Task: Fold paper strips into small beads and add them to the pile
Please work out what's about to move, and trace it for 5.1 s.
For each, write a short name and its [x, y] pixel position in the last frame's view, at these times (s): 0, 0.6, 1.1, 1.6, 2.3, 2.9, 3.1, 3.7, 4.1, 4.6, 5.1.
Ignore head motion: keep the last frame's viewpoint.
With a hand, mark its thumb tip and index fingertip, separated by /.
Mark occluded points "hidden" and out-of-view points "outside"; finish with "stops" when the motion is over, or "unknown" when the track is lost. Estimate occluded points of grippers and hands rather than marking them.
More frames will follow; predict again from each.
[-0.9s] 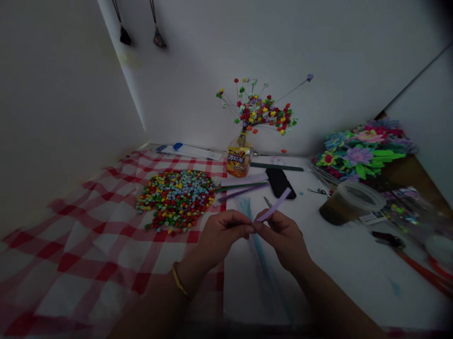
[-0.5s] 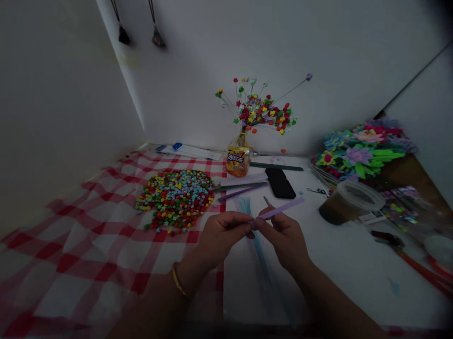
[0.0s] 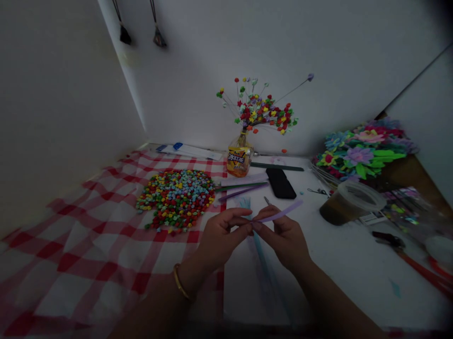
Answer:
lavender paper strip: [273, 217] [250, 227] [259, 244] [250, 209] [267, 214] [265, 219] [268, 217] [268, 217] [266, 217] [264, 241] [264, 237]
left hand: [253, 226]/[251, 213] [250, 225]/[249, 230] [250, 225]/[246, 227] [253, 227]/[247, 221] [256, 232]/[255, 230] [255, 230]/[250, 227] [254, 228]/[254, 224] [254, 228]/[257, 226] [251, 225]/[250, 210] [250, 226]/[248, 232] [248, 226]/[247, 225]
right hand: [254, 223]/[254, 222] [259, 226]/[252, 225] [255, 226]/[255, 227] [253, 225]/[254, 227] [259, 222]/[261, 226] [256, 224]/[256, 226] [256, 223]/[258, 224] [257, 221]/[259, 225] [255, 223]/[255, 224] [261, 229]/[252, 227] [257, 228]/[254, 227]

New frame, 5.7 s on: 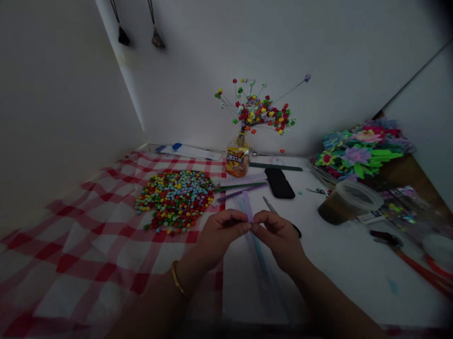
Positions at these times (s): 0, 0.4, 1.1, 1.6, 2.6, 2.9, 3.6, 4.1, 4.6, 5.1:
lavender paper strip: [248, 212] [257, 219] [260, 217] [261, 217] [255, 229] [255, 233] [252, 226] [251, 231] [246, 225] [256, 227]
left hand: [253, 226]/[248, 222] [248, 226]/[252, 227] [255, 232]/[250, 229] [255, 230]/[254, 224] [250, 223]/[252, 230] [249, 225]/[248, 230] [254, 229]/[250, 230] [257, 241]/[258, 231] [252, 232]/[249, 224] [254, 233]/[251, 222]
right hand: [253, 224]/[254, 226] [253, 224]/[256, 224] [256, 222]/[256, 228] [255, 220]/[258, 223] [260, 225]/[256, 225] [257, 228]/[251, 225] [255, 229]/[258, 232] [257, 239]/[256, 239] [258, 232]/[261, 220] [257, 234]/[262, 222]

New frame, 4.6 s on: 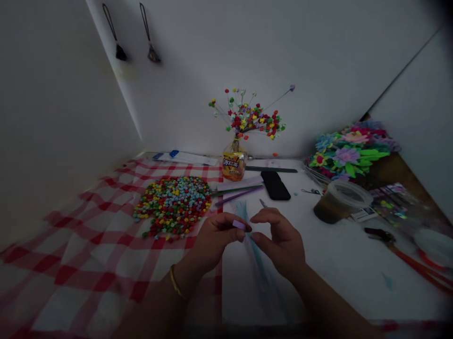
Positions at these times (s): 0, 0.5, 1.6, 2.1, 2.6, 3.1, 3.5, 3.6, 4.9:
lavender paper strip: [241, 227] [251, 229] [248, 229] [245, 228] [246, 228] [248, 236] [248, 242] [249, 243] [252, 248]
left hand: [247, 234]/[245, 226] [250, 235]/[246, 224] [244, 229]/[245, 223] [245, 232]/[244, 223] [248, 234]/[246, 225] [249, 242]/[248, 236] [250, 251]/[252, 242] [250, 251]/[251, 242] [251, 248]/[254, 248]
right hand: [253, 234]/[256, 222] [252, 235]/[256, 224] [255, 233]/[252, 231] [252, 232]/[249, 232] [251, 233]/[248, 235] [244, 244]/[248, 221] [250, 240]/[247, 241] [250, 240]/[249, 243] [253, 249]/[253, 245]

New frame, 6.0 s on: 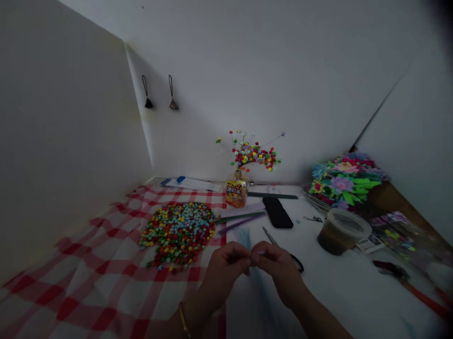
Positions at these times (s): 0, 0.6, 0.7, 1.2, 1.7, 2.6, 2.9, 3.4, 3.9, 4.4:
left hand: [252, 261]/[249, 258] [250, 257]/[248, 258] [251, 258]/[248, 260] [249, 256]/[250, 262] [253, 256]/[252, 256] [254, 265]/[254, 254] [255, 265]/[255, 256] [251, 258]/[249, 250] stops
right hand: [252, 255]/[256, 261] [252, 252]/[253, 258] [253, 253]/[254, 260] [254, 250]/[255, 257] [255, 258]/[251, 259] [258, 256]/[262, 262] [258, 258]/[265, 264] [256, 260]/[255, 255] [258, 258]/[253, 252] [257, 257]/[251, 251]

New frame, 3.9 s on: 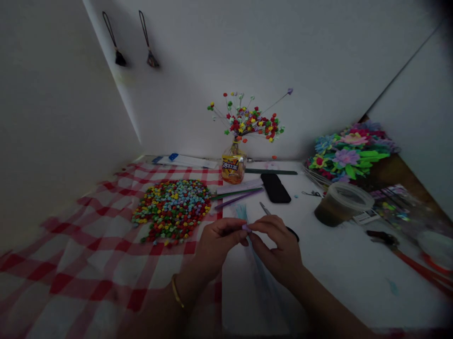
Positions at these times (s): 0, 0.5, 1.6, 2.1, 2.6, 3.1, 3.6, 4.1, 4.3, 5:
lavender paper strip: [246, 228] [245, 229] [251, 234] [251, 235] [252, 243] stops
left hand: [248, 233]/[247, 224] [248, 232]/[247, 226] [251, 243]/[256, 228] [250, 239]/[249, 239] [255, 249]/[257, 240] [253, 247]/[254, 238] stops
right hand: [255, 233]/[249, 228] [253, 232]/[247, 227] [253, 234]/[256, 237] [252, 236]/[254, 239] [253, 243]/[254, 245] [255, 239]/[258, 242] stops

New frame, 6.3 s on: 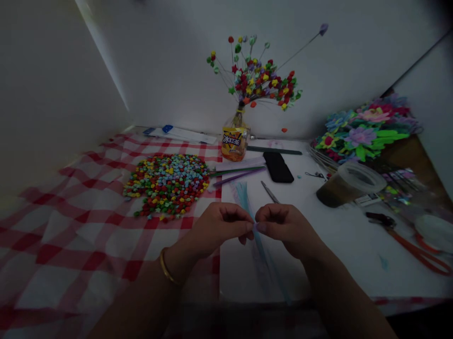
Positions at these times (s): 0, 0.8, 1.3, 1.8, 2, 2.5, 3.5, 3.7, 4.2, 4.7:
left hand: [255, 226]/[254, 228] [247, 223]/[249, 227] [249, 224]/[249, 227] [249, 223]/[249, 225] [252, 225]/[251, 229] [247, 226]/[244, 229] [255, 223]/[252, 230] [257, 226]/[252, 232] [256, 223]/[255, 230] [252, 220]/[250, 227]
right hand: [255, 226]/[261, 227] [253, 220]/[258, 223] [252, 226]/[252, 220] [254, 229]/[254, 220] [255, 229]/[254, 219] [251, 230]/[253, 225] [257, 224]/[259, 226] [256, 226]/[258, 227] [257, 226]/[258, 225] [252, 227]/[253, 221]

